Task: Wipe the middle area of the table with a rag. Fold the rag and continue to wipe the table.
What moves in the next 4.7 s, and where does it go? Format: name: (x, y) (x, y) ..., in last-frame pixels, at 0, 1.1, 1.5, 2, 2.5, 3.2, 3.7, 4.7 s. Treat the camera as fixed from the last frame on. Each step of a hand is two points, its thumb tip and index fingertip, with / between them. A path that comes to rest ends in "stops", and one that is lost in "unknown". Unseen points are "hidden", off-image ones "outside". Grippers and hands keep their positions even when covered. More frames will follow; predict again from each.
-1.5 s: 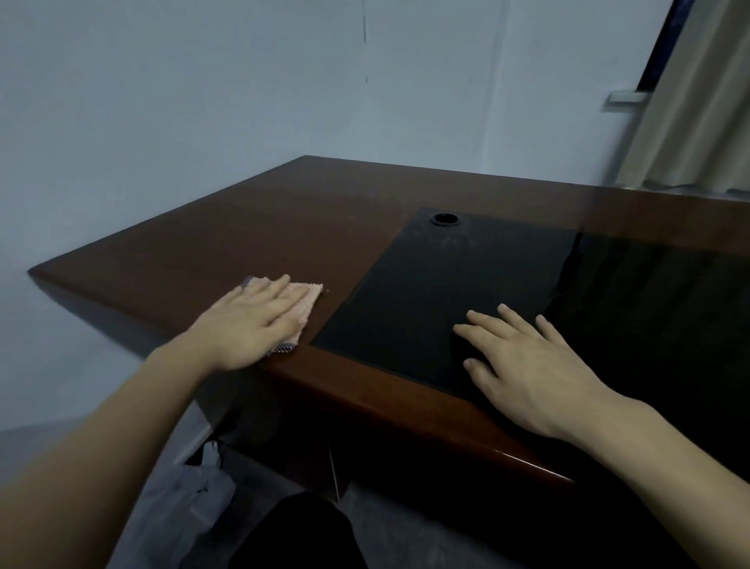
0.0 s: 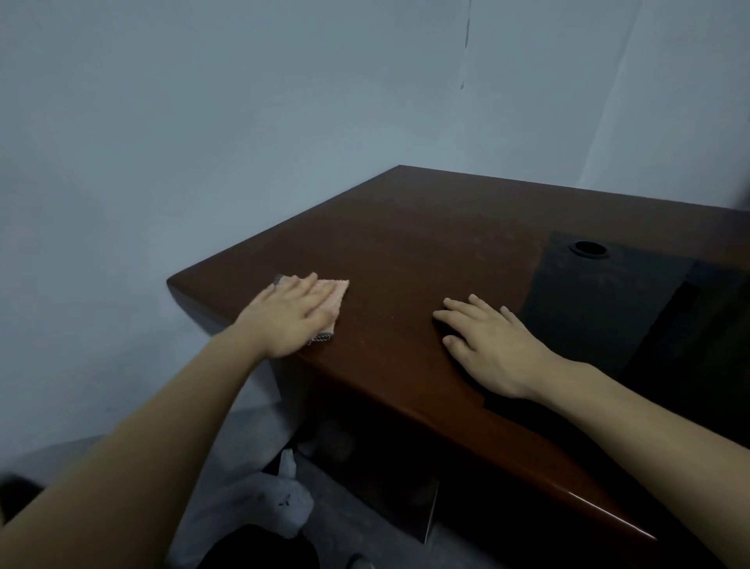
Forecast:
peach rag with dark trim: (309, 307) (244, 297) (226, 273) (282, 245) (312, 269) (421, 304) (652, 374) outside
left hand: (335, 305)/(335, 278) (260, 294)/(279, 270) (243, 274)/(259, 255) (294, 248)/(301, 232) (326, 275)/(341, 253) (448, 311)/(449, 280) (709, 395)/(695, 347) (740, 407)/outside
right hand: (444, 332)/(431, 306) (403, 306)/(395, 285) (403, 305)/(393, 283) (403, 307)/(393, 282) (403, 307)/(394, 283) (505, 307)/(490, 296) outside outside

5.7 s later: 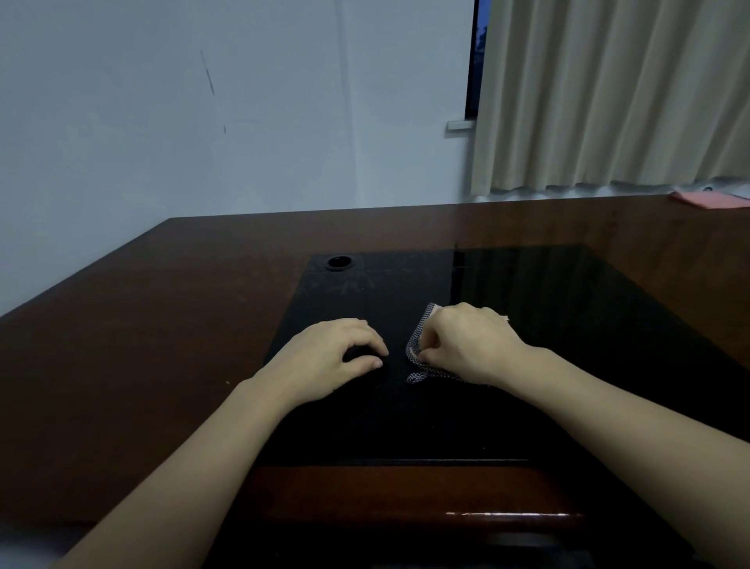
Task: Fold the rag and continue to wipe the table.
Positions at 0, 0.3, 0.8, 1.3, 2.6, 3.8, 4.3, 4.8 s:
peach rag with dark trim: (451, 344) (458, 348) (469, 338) (474, 285) (489, 254) (488, 284) stops
left hand: (378, 360)/(389, 353) (399, 355)/(412, 342) (419, 342)/(421, 347) (404, 195)/(406, 207) (431, 173)/(434, 179) (422, 290)/(428, 292) (420, 294)/(424, 297) (424, 295)/(429, 301)
right hand: (415, 349)/(422, 351) (450, 322)/(456, 337) (529, 304)/(506, 301) (558, 214)/(549, 214) (545, 185)/(542, 189) (551, 312)/(542, 308) (561, 308)/(553, 306) (571, 312)/(548, 309)

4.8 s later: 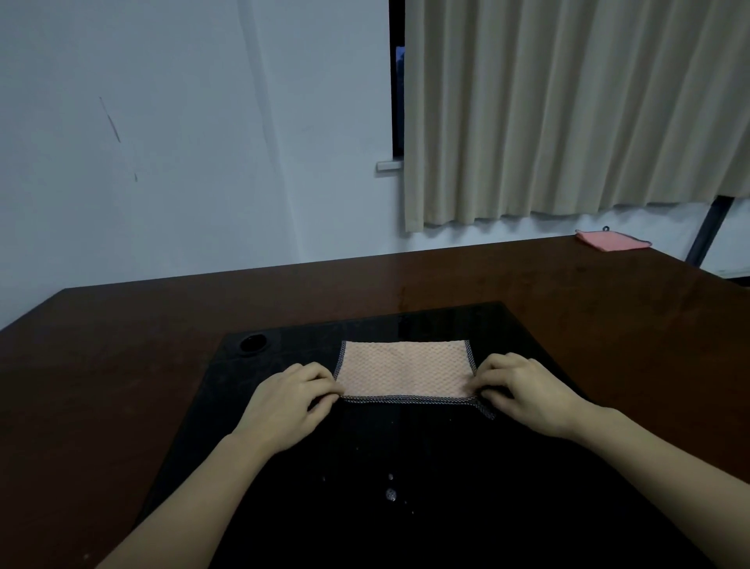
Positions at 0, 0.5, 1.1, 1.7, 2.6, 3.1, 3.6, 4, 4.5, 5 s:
peach rag with dark trim: (404, 372) (410, 368) (408, 369) (396, 365) (366, 370) (364, 368) (445, 376) (511, 344) (530, 288) (566, 253)
left hand: (335, 393)/(344, 393) (442, 392)/(444, 384) (488, 384)/(473, 376) (420, 367)/(427, 377) (321, 373)/(324, 380) (301, 371)/(304, 366) (344, 387)/(349, 368) (407, 344)/(414, 323) (462, 282)/(466, 270) (487, 258)/(483, 248)
right hand: (484, 394)/(463, 390) (493, 345)/(480, 341) (466, 342)/(467, 344) (449, 319)/(452, 324) (349, 316)/(350, 326) (325, 367)/(336, 350) (415, 384)/(414, 354) (482, 347)/(479, 328) (514, 283)/(510, 270) (552, 251)/(545, 245)

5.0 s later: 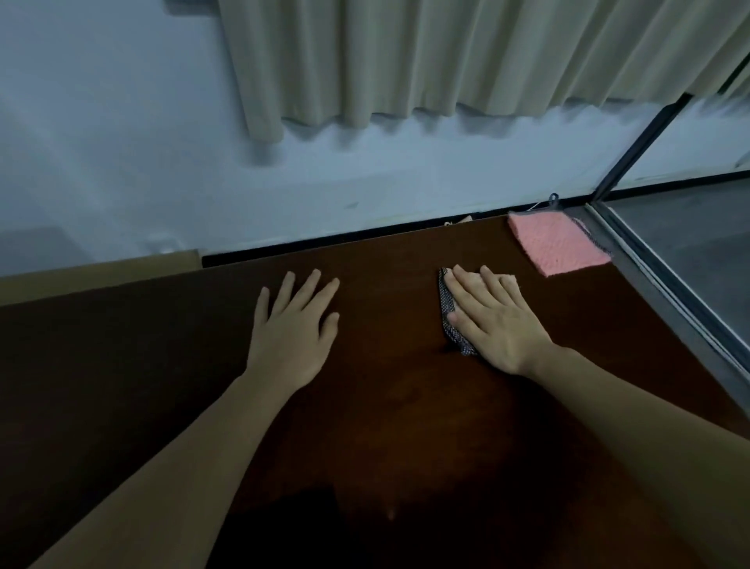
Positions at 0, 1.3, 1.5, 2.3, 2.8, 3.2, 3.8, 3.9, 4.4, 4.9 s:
peach rag with dark trim: (482, 310) (435, 355) (444, 290) (391, 266) (360, 318) (347, 330) (336, 282) (322, 334) (317, 270) (289, 343)
left hand: (338, 309)/(337, 273) (335, 308)/(335, 272) (334, 309)/(334, 272) (224, 341)/(228, 300) (226, 343)/(229, 303) (228, 339)/(228, 301) (228, 341)/(227, 299) (227, 339)/(226, 298) (227, 340)/(225, 298) (191, 339)/(187, 295)
right hand: (457, 312)/(451, 271) (411, 378)/(394, 331) (423, 297)/(411, 256) (362, 272)/(360, 235) (336, 331)/(323, 285) (316, 345)/(309, 295) (299, 290)/(302, 251) (289, 350)/(285, 300) (283, 279)/(282, 242) (258, 361)/(247, 308)

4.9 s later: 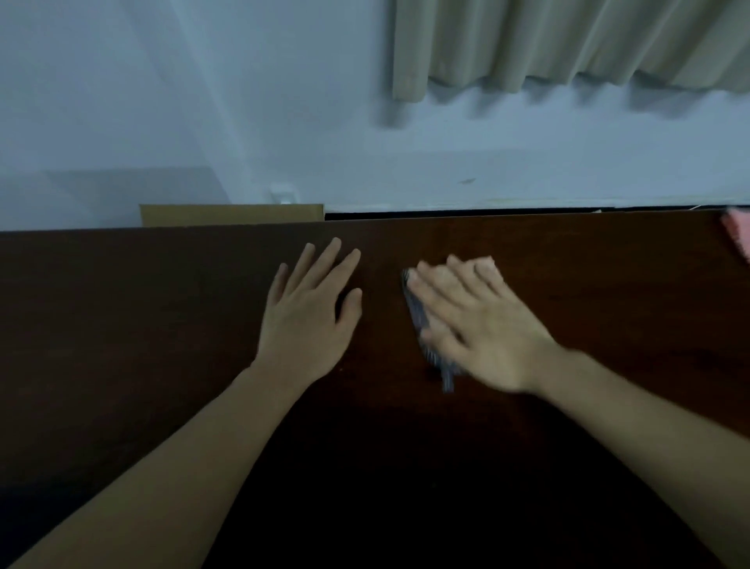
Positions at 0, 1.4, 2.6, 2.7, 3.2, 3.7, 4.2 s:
peach rag with dark trim: (457, 311) (391, 364) (367, 321) (350, 373) (359, 243) (300, 300) (257, 409)
left hand: (356, 286)/(354, 243) (294, 299)/(292, 257) (288, 295)/(286, 253) (280, 294)/(282, 250) (186, 318)/(196, 276) stops
right hand: (426, 323)/(414, 266) (361, 384)/(350, 319) (327, 325)/(333, 272) (308, 395)/(313, 331) (320, 247)/(329, 210) (261, 312)/(268, 261) (212, 440)/(226, 372)

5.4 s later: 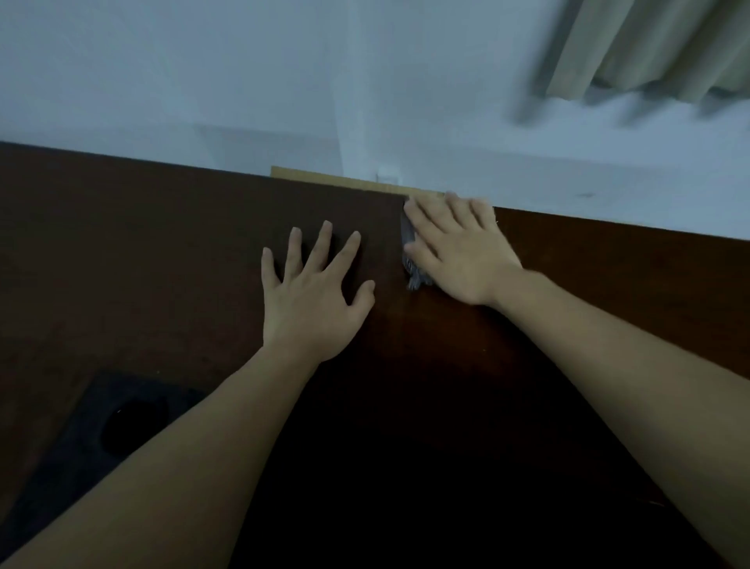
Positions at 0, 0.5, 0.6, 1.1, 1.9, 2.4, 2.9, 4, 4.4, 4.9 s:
peach rag with dark trim: (449, 238) (432, 290) (441, 244) (357, 344) (325, 352) (335, 352) (387, 245) (316, 309) (319, 254) (230, 349)
left hand: (371, 279)/(354, 226) (313, 270)/(310, 223) (284, 278)/(284, 230) (251, 280)/(264, 236) (259, 281)/(263, 234) (260, 279)/(264, 233) (259, 279)/(262, 232) (253, 274)/(253, 229) (213, 273)/(227, 230) (158, 263)/(169, 221)
right hand: (408, 242)/(409, 201) (398, 294)/(395, 242) (401, 243)/(407, 201) (314, 367)/(320, 311) (290, 371)/(296, 311) (294, 357)/(318, 302) (344, 241)/(363, 202) (269, 323)/(287, 274) (277, 251)/(300, 207) (186, 376)/(206, 317)

